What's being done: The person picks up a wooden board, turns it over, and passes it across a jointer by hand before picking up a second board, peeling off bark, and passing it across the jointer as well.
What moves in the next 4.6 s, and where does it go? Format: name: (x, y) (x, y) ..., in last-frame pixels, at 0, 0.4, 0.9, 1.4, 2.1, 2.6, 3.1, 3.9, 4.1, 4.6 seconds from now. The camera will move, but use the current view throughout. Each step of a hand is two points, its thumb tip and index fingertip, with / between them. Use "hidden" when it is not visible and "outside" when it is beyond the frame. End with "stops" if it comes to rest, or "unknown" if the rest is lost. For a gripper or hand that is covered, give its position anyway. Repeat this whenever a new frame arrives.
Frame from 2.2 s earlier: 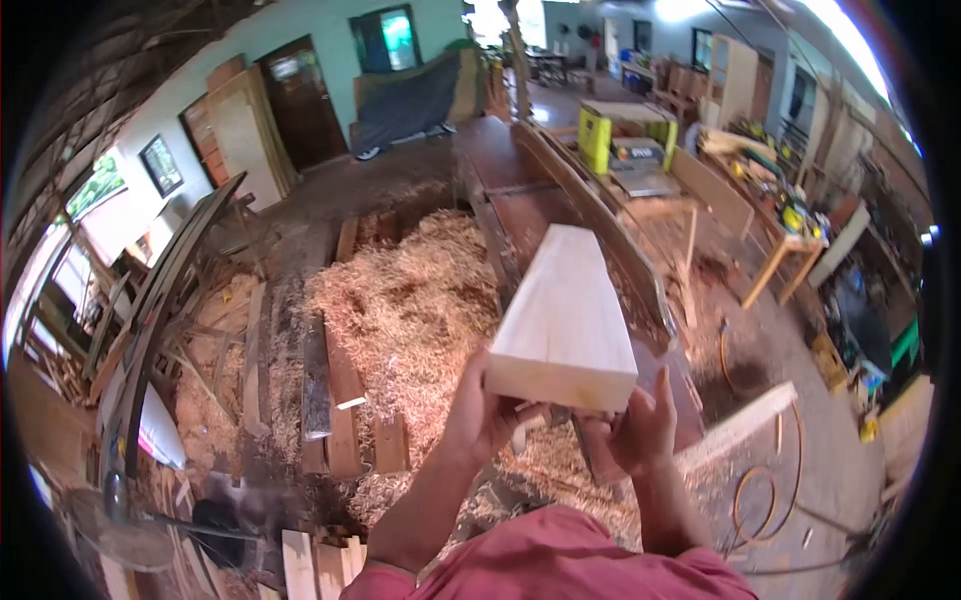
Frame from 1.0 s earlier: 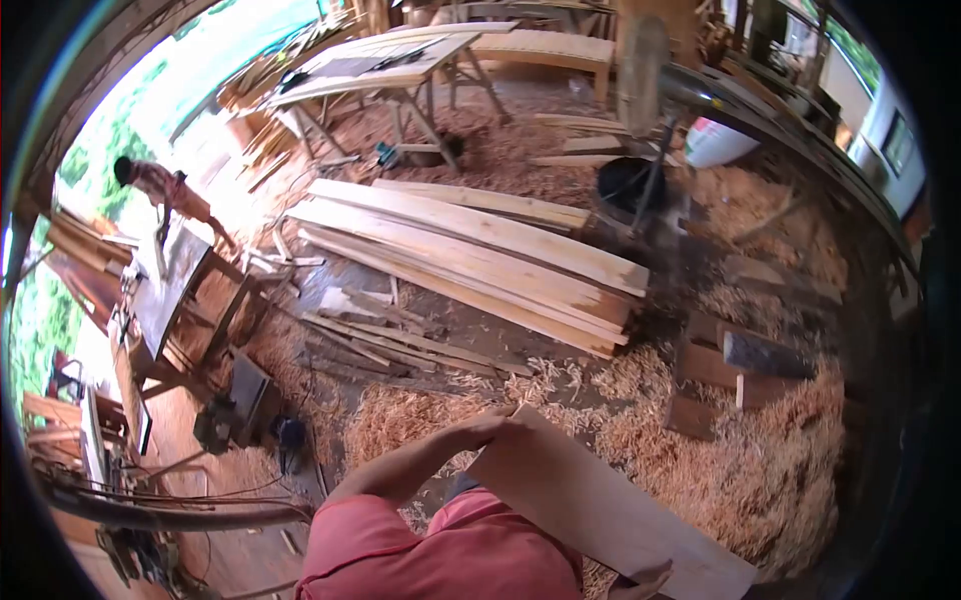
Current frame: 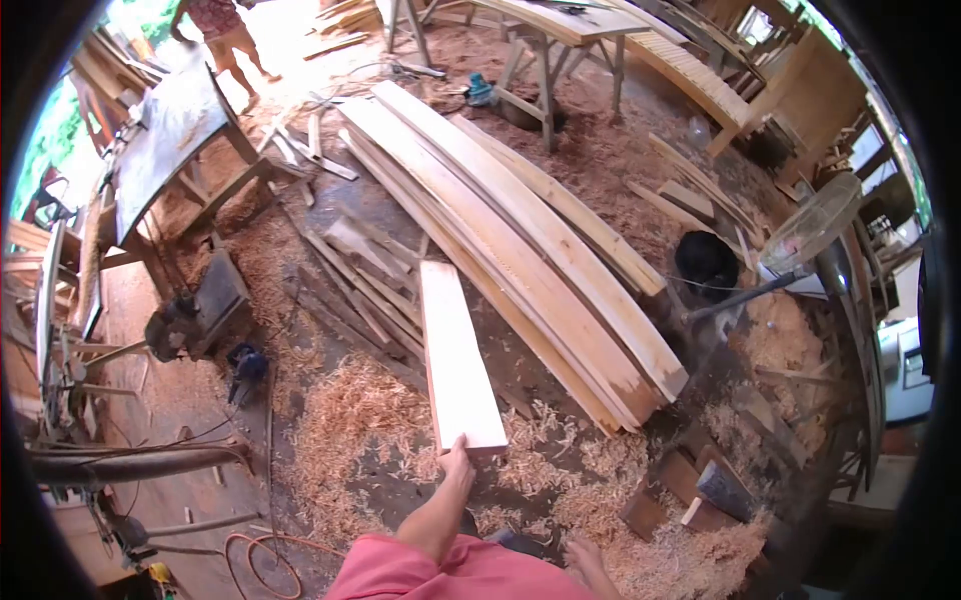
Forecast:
pale planed wooden board: (458, 357) (501, 356) (501, 356) (501, 356) hidden hidden hidden hidden hidden hidden
left hand: (462, 432)/(458, 435) (577, 528)/(575, 520) (547, 525)/(533, 519) (651, 493)/(635, 490) (769, 401)/(758, 405) (820, 353)/(814, 356) (871, 321)/(866, 327) (871, 302)/(863, 296) (871, 299)/(863, 297) (874, 286)/(871, 290)
right hand: (565, 544)/(566, 541) (572, 583)/(572, 580) (600, 598)/outside (643, 558)/(638, 560) (763, 473)/(754, 481) (817, 403)/(813, 405) (830, 386)/(826, 390) (845, 379)/(840, 384) stops

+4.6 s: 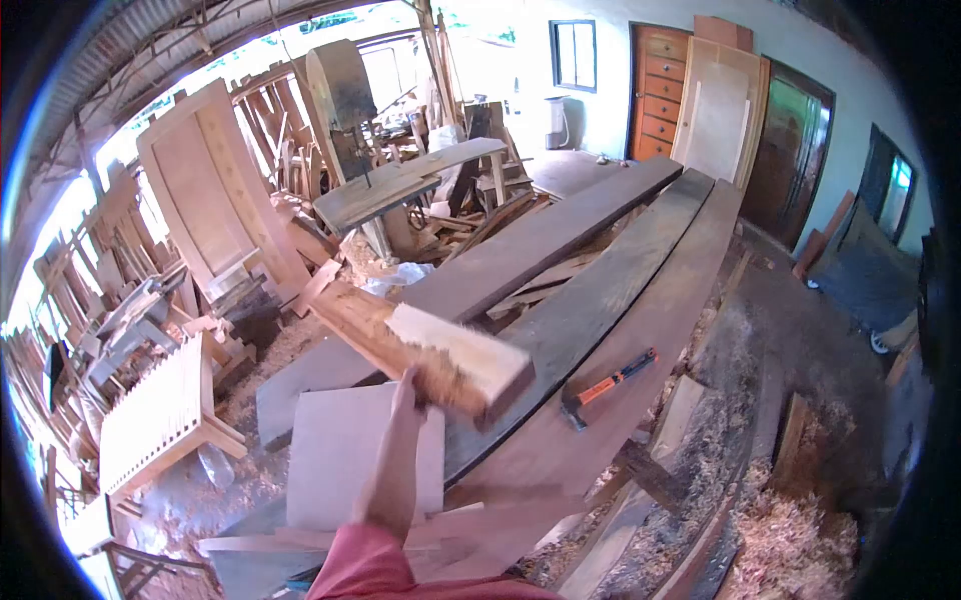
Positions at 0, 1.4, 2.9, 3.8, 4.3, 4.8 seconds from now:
rough reddish-brown wooden board: (413, 352) (450, 458) (458, 463) (467, 463) (575, 561) hidden
strip of bark and pale wood: (463, 351) hidden (612, 515) (572, 533) (655, 592) hidden
left hand: (415, 365)/(425, 364) (569, 559)/(573, 548) (464, 444)/(462, 422) (412, 388)/(401, 382) (687, 487)/(678, 461) unknown
right hand: (607, 566)/(610, 562) (592, 568)/(578, 562) (623, 518)/(632, 505) (600, 546)/(589, 543) (665, 599)/(678, 585) unknown

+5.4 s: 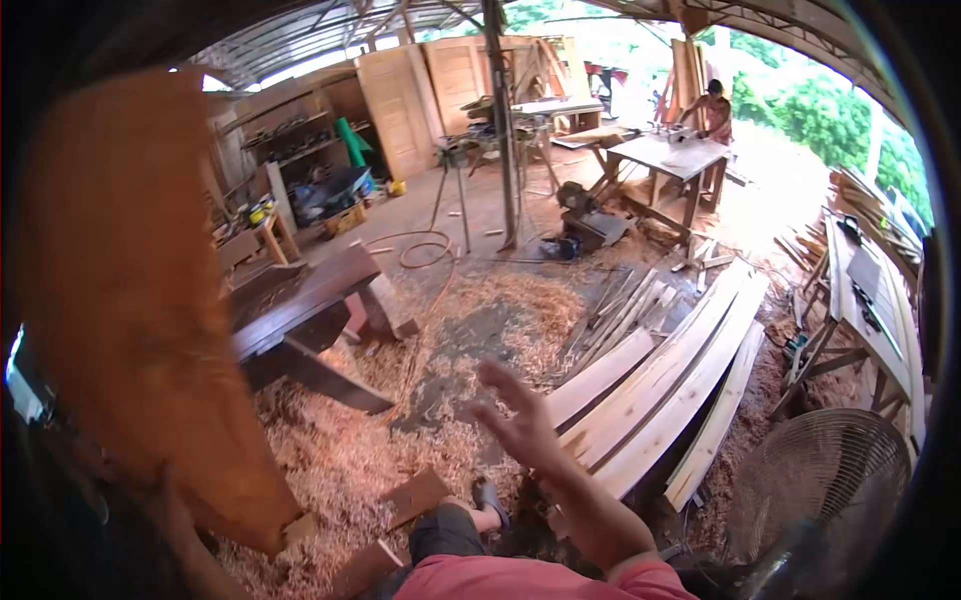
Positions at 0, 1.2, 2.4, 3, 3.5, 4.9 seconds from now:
rough reddish-brown wooden board: (143, 315) (287, 286) (251, 325) (220, 335) (204, 341) (216, 338)
left hand: (161, 462)/(127, 449) (290, 298)/(283, 286) (302, 330)/(309, 346) (255, 332)/(266, 346) (236, 347)/(239, 369) (253, 345)/(255, 359)
right hand: (467, 409)/(483, 362) (364, 277)/(358, 262) (322, 302)/(302, 297) (282, 321)/(266, 318) (256, 330)/(244, 325) (274, 330)/(259, 322)

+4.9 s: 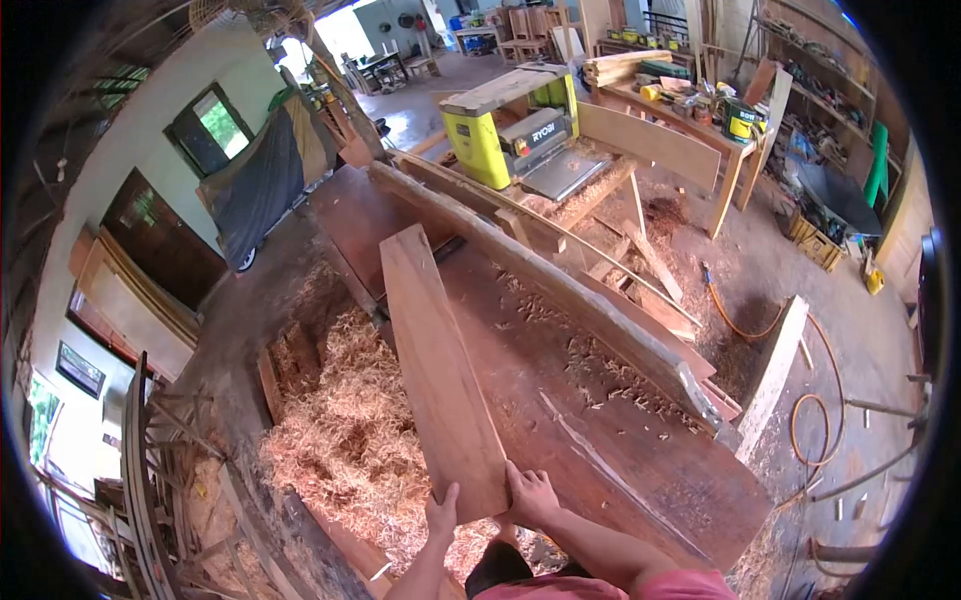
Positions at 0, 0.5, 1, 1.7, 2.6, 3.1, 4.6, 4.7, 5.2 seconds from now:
rough reddish-brown wooden board: (440, 372) (444, 366) (479, 430) (454, 374) (425, 342) (465, 445) (430, 340) (432, 348) (492, 441)
left hand: (455, 485)/(445, 482) (459, 470)/(450, 468) (505, 554)/(486, 546) (455, 487)/(445, 483) (441, 426)/(432, 433) (508, 576)/(487, 566) (442, 435)/(429, 440) (446, 444)/(434, 446) (516, 564)/(497, 556)
right hand: (497, 519)/(511, 461) (499, 507)/(518, 446) (546, 581)/(564, 532) (502, 529)/(518, 471) (486, 461)/(498, 403) (551, 597)/(563, 550) (481, 471)/(496, 412) (490, 480)/(503, 422) outside/(581, 544)

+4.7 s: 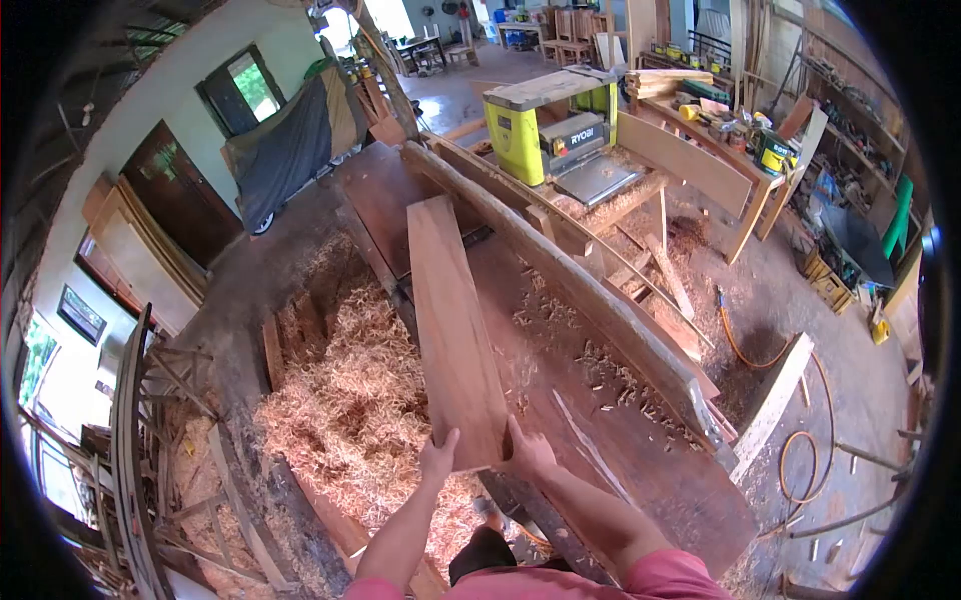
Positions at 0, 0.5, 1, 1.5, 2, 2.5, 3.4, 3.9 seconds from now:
rough reddish-brown wooden board: (455, 333) (503, 432) (492, 390) (485, 366) (480, 354) (472, 335) (494, 420) (484, 393)
left hand: (457, 430)/(443, 431) (509, 557)/(490, 547) (488, 504)/(476, 498) (482, 478)/(471, 476) (476, 462)/(466, 462) (470, 436)/(460, 438) (505, 557)/(485, 549) (490, 512)/(476, 505)
right hand: (496, 470)/(516, 414) (543, 599)/(575, 544) (521, 548)/(555, 493) (517, 520)/(547, 465) (513, 504)/(541, 447) (505, 478)/(532, 421) (538, 595)/(566, 540) (524, 556)/(556, 496)

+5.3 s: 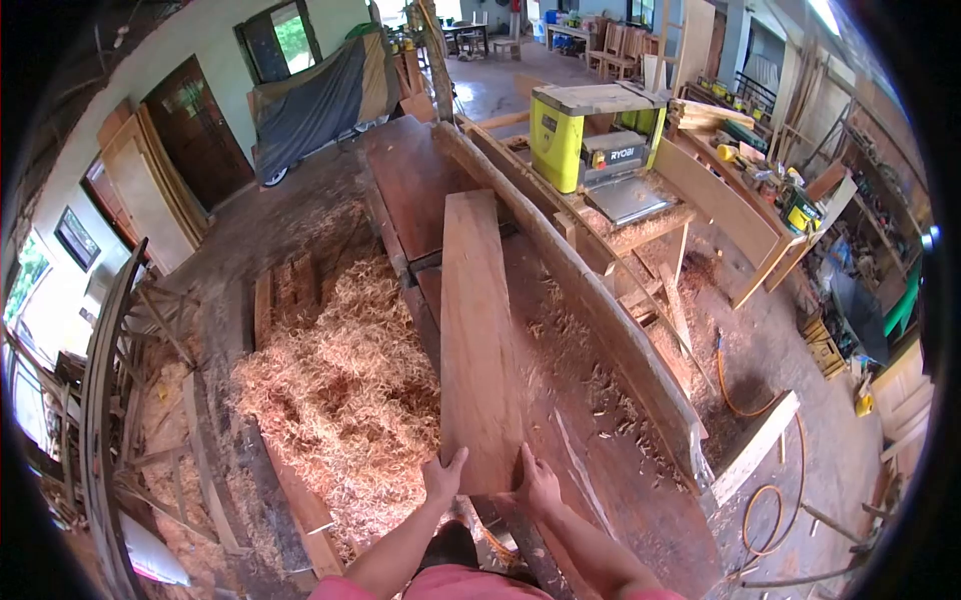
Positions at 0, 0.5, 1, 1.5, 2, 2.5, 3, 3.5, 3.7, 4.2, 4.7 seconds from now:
rough reddish-brown wooden board: (479, 340) (468, 359) (494, 482) (537, 521) (505, 532) (508, 515) (545, 483) (556, 435) (547, 408) (516, 361) (514, 362)
left hand: (465, 451)/(450, 452) (461, 472)/(446, 479) outside outside outside outside (532, 550)/(511, 527) (552, 493)/(534, 477) (542, 467)/(525, 451) (515, 416)/(504, 407) (527, 430)/(501, 416)
right hand: (493, 500)/(529, 444) (485, 519)/(524, 464) outside/(555, 587) outside outside outside outside/(557, 593) (557, 582)/(568, 559) (554, 554)/(561, 531) (537, 507)/(539, 479) (537, 513)/(537, 489)

